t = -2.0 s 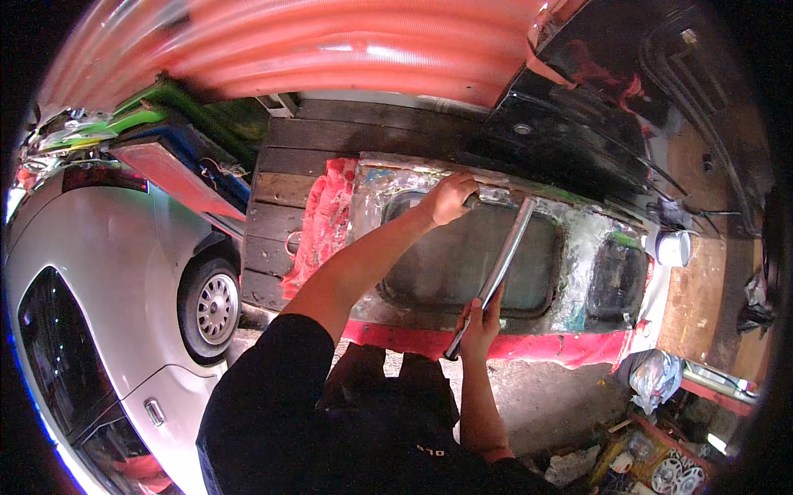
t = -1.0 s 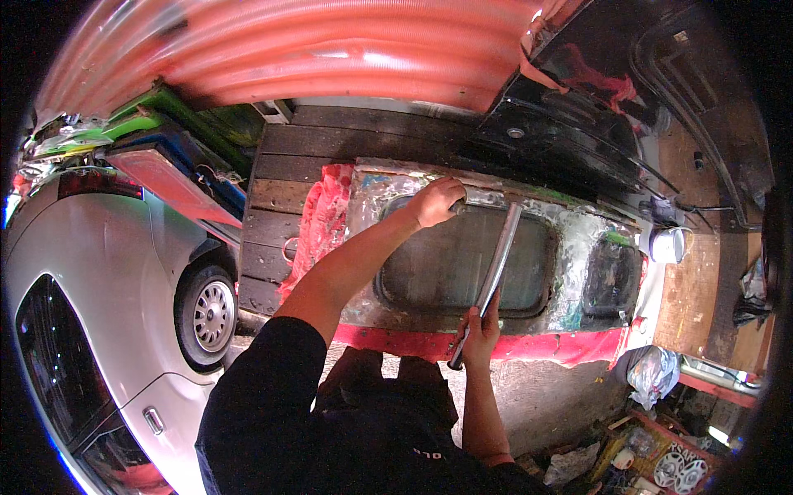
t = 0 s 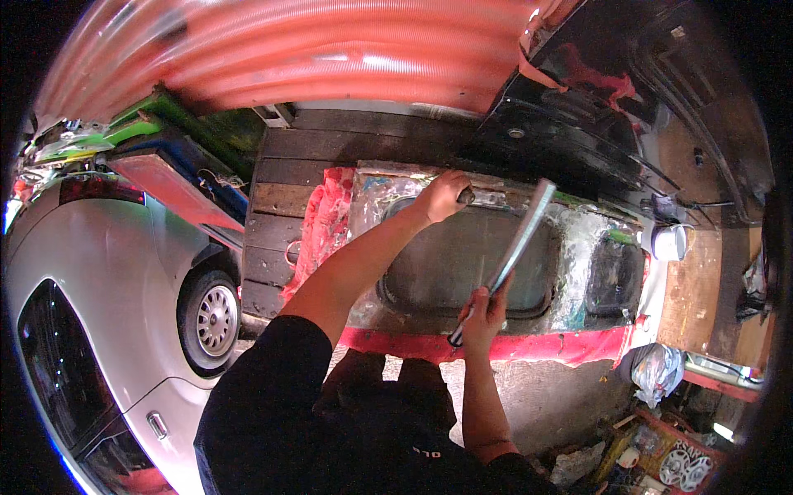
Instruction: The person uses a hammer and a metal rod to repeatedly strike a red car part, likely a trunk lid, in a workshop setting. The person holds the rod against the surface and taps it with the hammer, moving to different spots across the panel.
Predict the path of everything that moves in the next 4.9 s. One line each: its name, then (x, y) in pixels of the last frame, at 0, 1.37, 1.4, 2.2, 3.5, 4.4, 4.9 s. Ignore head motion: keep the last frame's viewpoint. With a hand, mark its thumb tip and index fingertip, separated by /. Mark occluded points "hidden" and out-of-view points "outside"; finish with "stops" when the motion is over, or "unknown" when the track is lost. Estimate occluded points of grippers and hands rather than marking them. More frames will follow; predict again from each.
long silver metal pipe: (508, 264) (481, 281) (490, 280) (497, 267) (531, 295) (539, 301) (515, 321)
black and yellow handled chisel: (466, 196) (465, 207) (466, 205) (469, 199) (388, 250) (327, 295) (336, 272)
left hand: (461, 206)/(466, 191) (459, 214)/(470, 199) (459, 212)/(471, 196) (462, 212)/(472, 198) (399, 257)/(392, 236) (345, 287)/(331, 283) (357, 274)/(346, 264)
right hand: (481, 289)/(507, 271) (450, 307)/(475, 286) (452, 307)/(478, 288) (474, 297)/(503, 278) (526, 325)/(539, 296) (533, 323)/(543, 296) (506, 340)/(523, 313)

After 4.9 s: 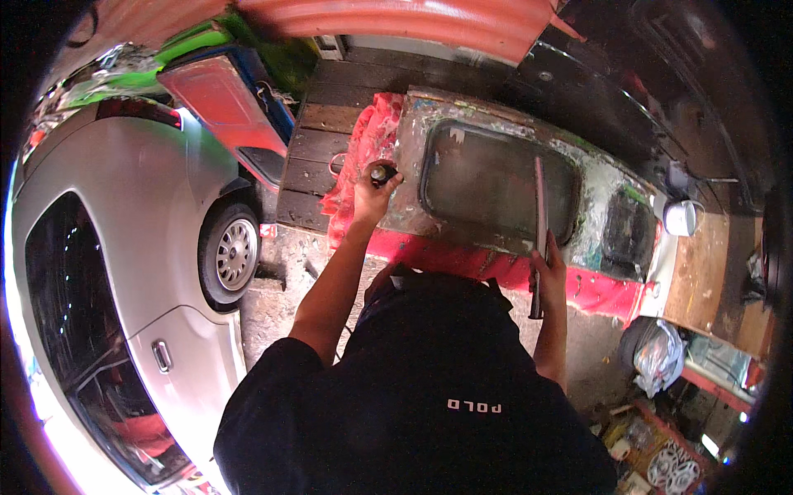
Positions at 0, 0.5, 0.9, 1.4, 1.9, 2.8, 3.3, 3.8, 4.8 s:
long silver metal pipe: (541, 238) (517, 253) (539, 265) (570, 283) (576, 275) (577, 285) (579, 261) stops
black and yellow handled chisel: (382, 174) (387, 183) (397, 194) (399, 225) (435, 240) (471, 224) (476, 215) stops
left hand: (401, 177)/(392, 169) (400, 193)/(395, 174) (412, 204)/(405, 187) (417, 228)/(406, 214) (449, 246)/(440, 230) (488, 234)/(476, 214) (487, 228)/(471, 206) (500, 231)/(486, 211) (493, 229)/(478, 209)
right hand: (533, 254)/(548, 233) (509, 270)/(525, 250) (533, 280)/(547, 260) (567, 299)/(573, 277) (576, 289)/(578, 267) (576, 296)/(581, 279) (579, 276)/(581, 254) (579, 271)/(579, 249) (580, 270)/(579, 247)

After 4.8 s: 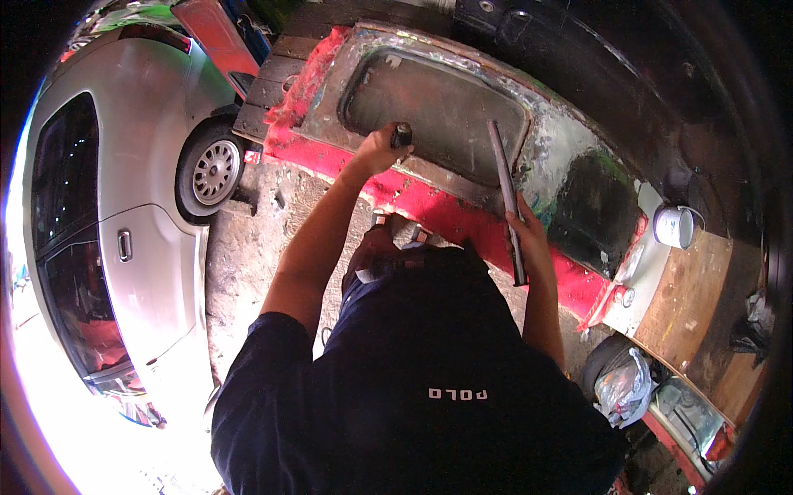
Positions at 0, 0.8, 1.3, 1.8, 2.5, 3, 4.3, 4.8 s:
long silver metal pipe: (511, 202) (495, 172) (483, 165) (488, 164) (482, 159) (484, 163) stops
right hand: (507, 214)/(517, 193) (493, 197)/(505, 166) (484, 194)/(494, 159) stops

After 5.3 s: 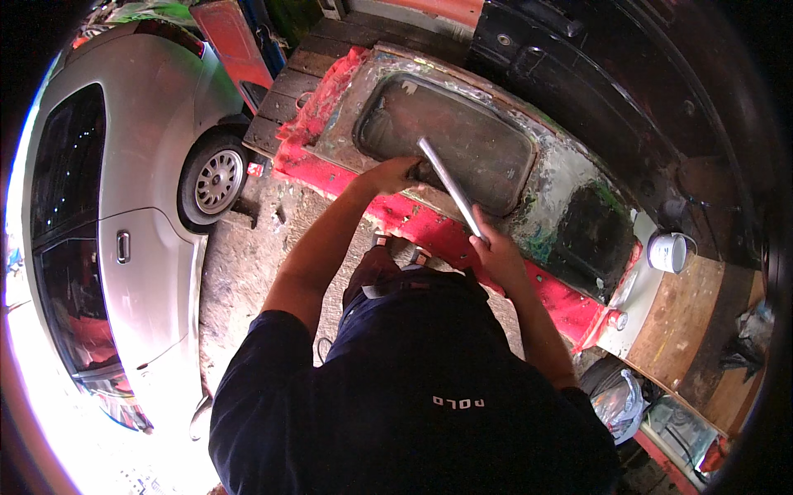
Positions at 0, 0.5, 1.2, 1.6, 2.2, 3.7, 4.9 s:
long silver metal pipe: (466, 208) (493, 204) (493, 201) (463, 214) (471, 193) stops
black and yellow handled chisel: (420, 171) (415, 170) (407, 169) (409, 171) (409, 172) (408, 171) (402, 169)
left hand: (422, 188)/(426, 163) (423, 188)/(420, 162) (416, 185)/(410, 161) (417, 189)/(414, 165) (417, 188)/(413, 166) (417, 185)/(412, 166) (408, 183)/(405, 167)
right hand: (475, 239)/(478, 207) (490, 231)/(501, 199) (491, 231)/(501, 198) (476, 240)/(479, 206) (477, 232)/(485, 196) (478, 222)/(485, 186) (476, 218)/(484, 184)

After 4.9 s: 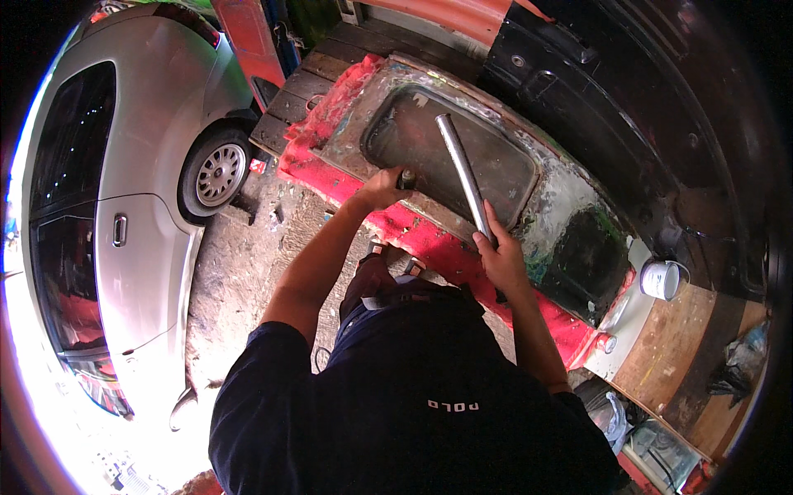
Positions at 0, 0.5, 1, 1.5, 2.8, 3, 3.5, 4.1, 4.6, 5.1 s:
long silver metal pipe: (476, 205) (471, 210) (453, 209) (476, 205) (470, 202) (452, 210) (497, 223) (520, 277) (540, 308) (579, 288)
black and yellow handled chisel: (406, 179) (406, 181) (412, 177) (415, 177) (415, 181) (415, 182) (408, 186) (432, 189) (502, 200) (574, 216)
left hand: (412, 194)/(410, 177) (414, 195)/(410, 177) (417, 196)/(415, 177) (421, 196)/(418, 174) (420, 199)/(418, 176) (418, 199)/(417, 176) (416, 201)/(414, 178) (440, 205)/(442, 185) (501, 207)/(509, 197) (567, 218)/(580, 213)
right hand: (477, 235)/(487, 201) (469, 237)/(480, 204) (461, 241)/(466, 209) (473, 231)/(488, 198) (467, 231)/(479, 200) (463, 241)/(469, 208) (481, 257)/(488, 250) (506, 292)/(513, 288) (522, 318)/(525, 318) (566, 305)/(571, 306)

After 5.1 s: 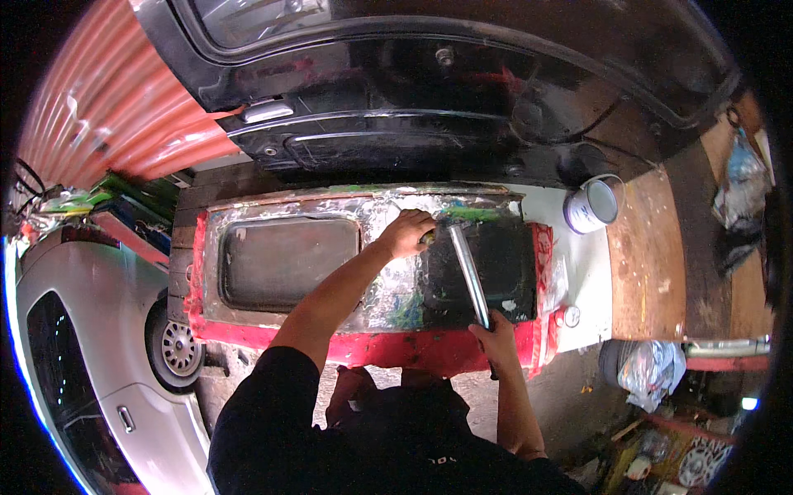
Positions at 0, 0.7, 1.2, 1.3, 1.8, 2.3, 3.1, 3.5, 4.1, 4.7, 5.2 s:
long silver metal pipe: (478, 299) (494, 272) (489, 257) (489, 257) (483, 257) (490, 254) (463, 258) (477, 256) (477, 273) (456, 278) (457, 277)
black and yellow handled chisel: (428, 236) (438, 215) (438, 207) (439, 205) (438, 206) (439, 204) (438, 200) (436, 203) (411, 215) (368, 207) (366, 205)
left hand: (422, 243)/(432, 228) (437, 225)/(441, 206) (439, 217)/(437, 199) (439, 217)/(437, 198) (440, 215)/(437, 199) (440, 216)/(438, 197) (440, 209)/(438, 194) (437, 214)/(436, 195) (413, 223)/(412, 206) (371, 213)/(366, 193) (368, 213)/(363, 198)
right hand: (472, 326)/(480, 323) (491, 297)/(495, 296) (479, 277)/(485, 278) (473, 278)/(481, 273) (471, 275)/(477, 267) (475, 272)/(480, 269) (463, 274)/(470, 272) (468, 273)/(473, 267) (468, 289)/(471, 287) (448, 296)/(452, 296) (447, 295)/(451, 292)

